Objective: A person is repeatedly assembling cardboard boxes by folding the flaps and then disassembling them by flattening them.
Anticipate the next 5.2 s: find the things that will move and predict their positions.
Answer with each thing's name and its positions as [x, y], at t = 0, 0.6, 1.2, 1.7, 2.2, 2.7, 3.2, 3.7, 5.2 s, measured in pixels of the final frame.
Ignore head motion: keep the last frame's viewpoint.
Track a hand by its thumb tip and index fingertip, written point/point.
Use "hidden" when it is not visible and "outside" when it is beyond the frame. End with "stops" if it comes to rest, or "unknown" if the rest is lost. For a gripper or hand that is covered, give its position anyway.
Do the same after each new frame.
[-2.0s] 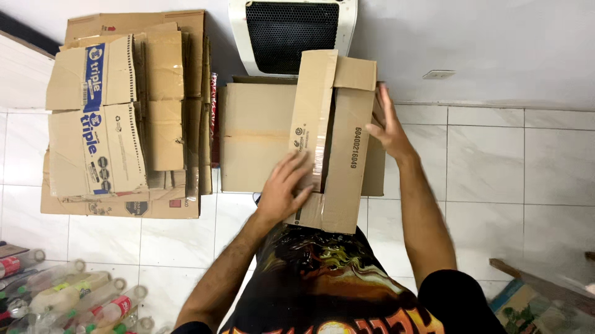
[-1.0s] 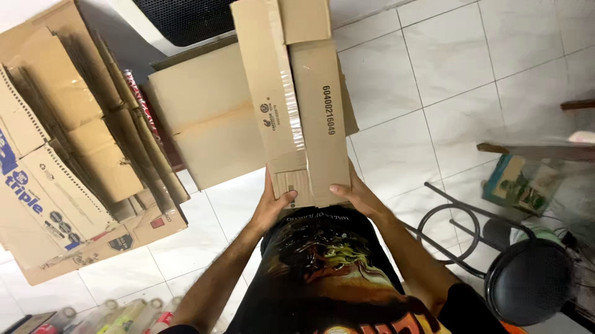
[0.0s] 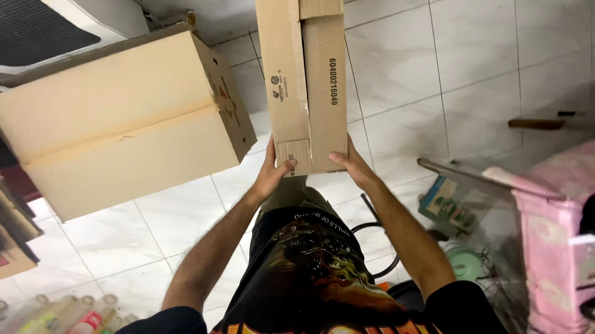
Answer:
long narrow cardboard box with printed number: [305, 79] [288, 42] [289, 61] [282, 52] stops
left hand: [301, 158]/[276, 130] [304, 95]/[282, 92] [291, 97]/[278, 94] [301, 106]/[293, 103] [267, 146]/[256, 138] [175, 218]/[171, 209] [113, 231]/[112, 224] [36, 246]/[42, 235] [18, 186]/outside
right hand: [324, 153]/[340, 125] [313, 86]/[322, 73] [307, 96]/[314, 80] [308, 94]/[309, 80] [255, 146]/[249, 129] [143, 220]/[139, 202] [15, 229]/[12, 217] outside [61, 190]/[66, 186]

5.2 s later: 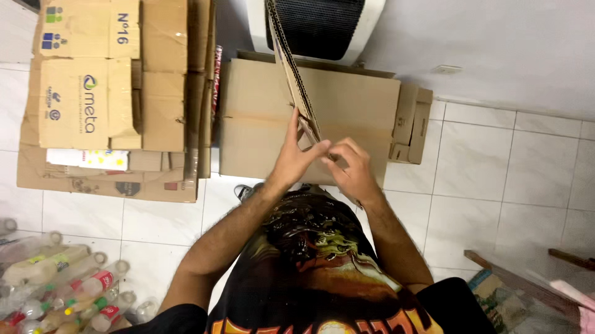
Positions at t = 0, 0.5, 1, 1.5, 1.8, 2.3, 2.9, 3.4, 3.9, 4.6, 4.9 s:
cardboard box with blue 'triple' print: [296, 83] [319, 114] [346, 123] [338, 137] [340, 130] [343, 138] [346, 139] [330, 143] [325, 140] [324, 144] [340, 115]
left hand: [328, 143]/[295, 109] [328, 157]/[314, 137] [296, 157]/[291, 134] [282, 179]/[269, 162] [287, 138]/[272, 112] [289, 158]/[281, 128] [318, 190]/[316, 166] [311, 140]/[291, 108] [282, 126]/[275, 116] [304, 148]/[272, 123] [271, 135]/[271, 109]
right hand: [323, 157]/[327, 155] [331, 166]/[333, 166] [388, 137]/[390, 137] [394, 136]/[397, 135] [390, 123]/[394, 122] [389, 112]/[380, 104] [384, 111]/[375, 95] [367, 109]/[360, 111] [360, 117]/[360, 127] [348, 142]/[364, 131] [404, 130]/[390, 113]

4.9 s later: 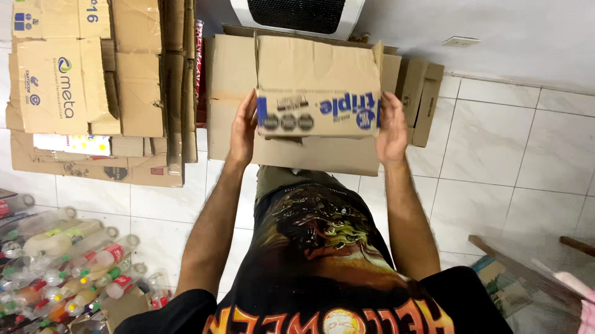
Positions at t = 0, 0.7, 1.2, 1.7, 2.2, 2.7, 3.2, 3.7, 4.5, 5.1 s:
cardboard box with blue 'triple' print: [318, 97] [324, 128] [315, 128] [313, 128] [310, 132] [309, 133] [319, 137] [403, 131] [448, 96] [423, 94]
left hand: [249, 118]/[253, 89] [294, 167]/[280, 119] [299, 134]/[280, 114] [298, 131]/[275, 105] [269, 122]/[264, 113] [292, 145]/[264, 119] [283, 144]/[261, 125] [376, 170]/[357, 139] [444, 113]/[417, 108] [408, 114]/[392, 110]
right hand: [397, 112]/[384, 93] [359, 136]/[371, 127] [351, 134]/[364, 125] [366, 83]/[342, 105] [343, 112]/[351, 108] [336, 126]/[355, 125] [347, 145]/[368, 139] [414, 173]/[412, 165] [462, 127]/[462, 132] [433, 122]/[441, 120]

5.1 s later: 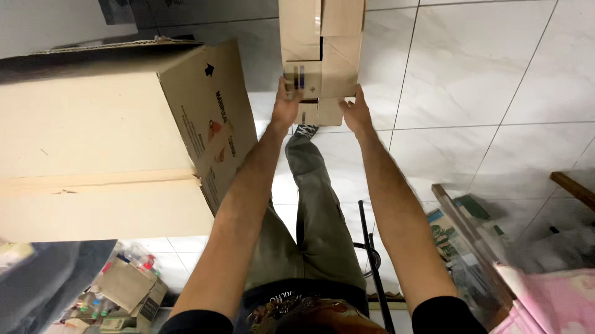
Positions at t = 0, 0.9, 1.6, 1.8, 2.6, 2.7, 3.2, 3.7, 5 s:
left hand: [303, 88]/[284, 77] [229, 159]/[224, 135] outside outside outside outside outside [70, 291]/[46, 256] [33, 262]/outside
right hand: [340, 99]/[358, 84] [241, 164]/[234, 135] outside outside outside outside [17, 177]/[34, 167] [1, 162]/[3, 147] [28, 240]/[85, 190]

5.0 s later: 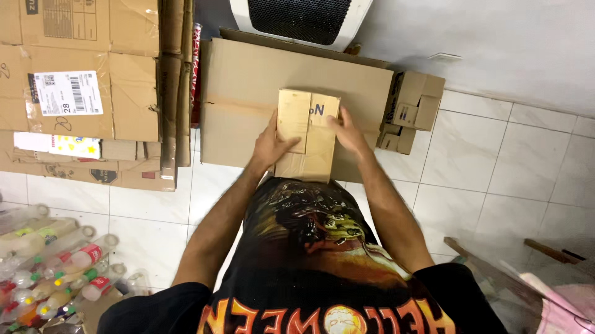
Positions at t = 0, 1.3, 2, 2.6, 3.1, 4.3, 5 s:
small yellowish 'meta' cardboard box: [307, 135] [314, 138] [313, 135] [306, 133] [309, 134] [437, 113] [443, 93]
left hand: [301, 137]/[275, 106] [306, 164]/[292, 136] [307, 149]/[292, 118] [294, 134]/[279, 114] [308, 143]/[286, 114] [417, 140]/[396, 126] [433, 122]/[413, 115]
right hand: [326, 115]/[342, 107] [333, 129]/[347, 124] [334, 103]/[349, 104] [328, 99]/[335, 98] [320, 123]/[346, 105] [431, 148]/[434, 142] [449, 118]/[449, 118]

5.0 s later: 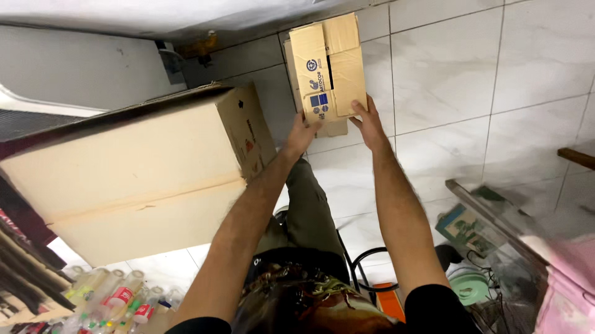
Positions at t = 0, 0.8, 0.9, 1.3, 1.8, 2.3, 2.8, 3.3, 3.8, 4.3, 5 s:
left hand: [324, 120]/[306, 108] [306, 138]/[299, 128] [292, 147]/[286, 136] [176, 202]/[169, 186] [31, 270]/outside outside outside outside outside outside outside
right hand: [351, 99]/[360, 89] [320, 128]/[327, 106] [301, 138]/[305, 118] [198, 192]/[192, 173] [49, 262]/[43, 250] outside outside [105, 299]/[91, 242] [116, 322]/[117, 269] [112, 315]/[97, 286] outside

